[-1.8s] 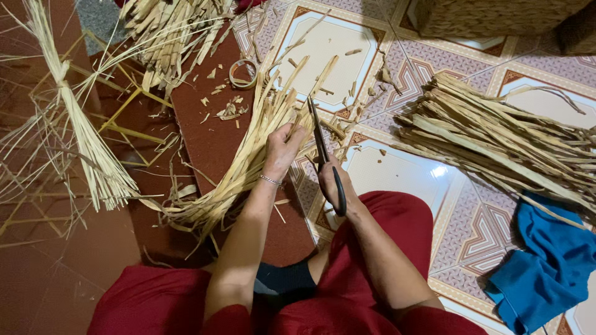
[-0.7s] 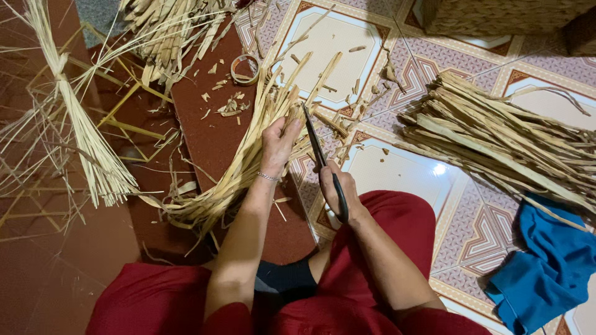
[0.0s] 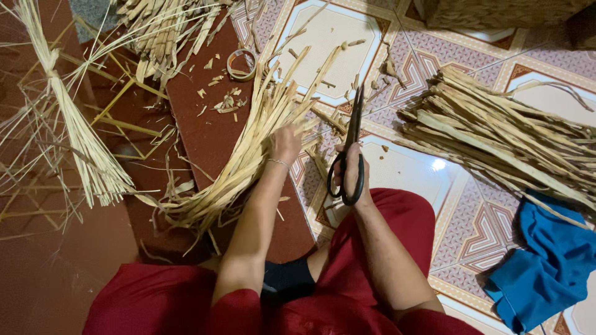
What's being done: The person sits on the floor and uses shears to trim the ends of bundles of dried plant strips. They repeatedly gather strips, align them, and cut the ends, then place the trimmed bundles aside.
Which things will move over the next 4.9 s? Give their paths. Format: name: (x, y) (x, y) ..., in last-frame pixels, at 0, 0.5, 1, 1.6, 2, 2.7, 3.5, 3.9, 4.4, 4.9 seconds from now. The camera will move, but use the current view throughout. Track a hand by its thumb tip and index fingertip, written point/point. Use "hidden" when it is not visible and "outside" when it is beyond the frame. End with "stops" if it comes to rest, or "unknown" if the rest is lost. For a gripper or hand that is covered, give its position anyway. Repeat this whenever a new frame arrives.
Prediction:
black metal shears: (351, 147) (330, 154) (327, 158) (355, 143) (357, 142) (325, 160) (358, 145) (351, 148) (323, 159) (320, 163)
left hand: (300, 135)/(301, 129) (297, 127)/(288, 136) (298, 127)/(296, 130) (297, 128)/(298, 127) (298, 159)/(297, 155) (298, 125)/(299, 125) (303, 137)/(300, 131) (305, 141)/(302, 136) (293, 122)/(285, 134) (298, 127)/(297, 127)
right hand: (357, 146)/(338, 150) (332, 155)/(322, 161) (327, 160)/(326, 167) (360, 141)/(341, 147) (366, 138)/(344, 144) (326, 164)/(325, 170) (367, 142)/(344, 149) (353, 146)/(338, 156) (324, 165)/(324, 158) (318, 167)/(322, 171)

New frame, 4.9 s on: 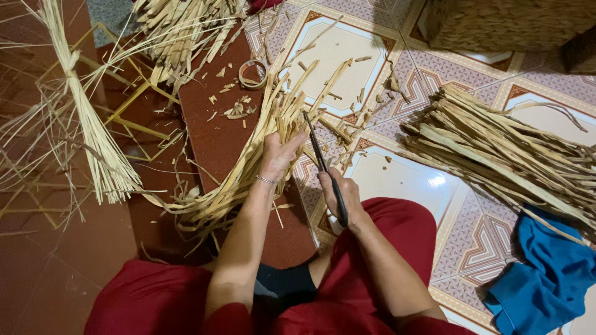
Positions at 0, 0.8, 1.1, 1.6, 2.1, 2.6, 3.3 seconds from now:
black metal shears: (324, 171) (339, 164) (386, 150) (386, 152) (357, 155) (332, 165) (330, 167)
bundle of flat dried plant strips: (248, 179) (249, 179) (255, 185) (259, 187) (253, 177) stops
left hand: (305, 135)/(303, 135) (304, 138)/(302, 142) (327, 170)/(334, 155) (326, 189)/(329, 187) (304, 126)/(304, 135) (304, 128)/(302, 134) (307, 130)/(299, 147)
right hand: (323, 175)/(326, 179) (346, 162)/(333, 172) (400, 146)/(373, 151) (397, 148)/(370, 151) (359, 157)/(350, 163) (330, 174)/(333, 156) (330, 171)/(329, 170)

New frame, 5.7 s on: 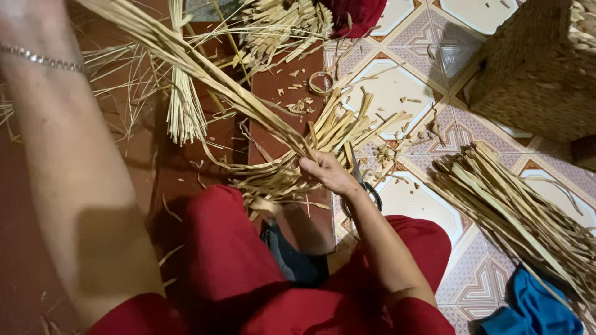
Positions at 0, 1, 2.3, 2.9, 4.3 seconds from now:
black metal shears: (359, 181) (359, 181) (360, 192) (363, 188) (373, 186)
bundle of flat dried plant strips: (200, 70) (301, 165) (349, 140) (327, 132) (331, 136)
right hand: (300, 160)/(300, 169) (331, 178)/(313, 174) (343, 207)/(351, 195) (361, 197)/(372, 194) (380, 189)/(368, 179)

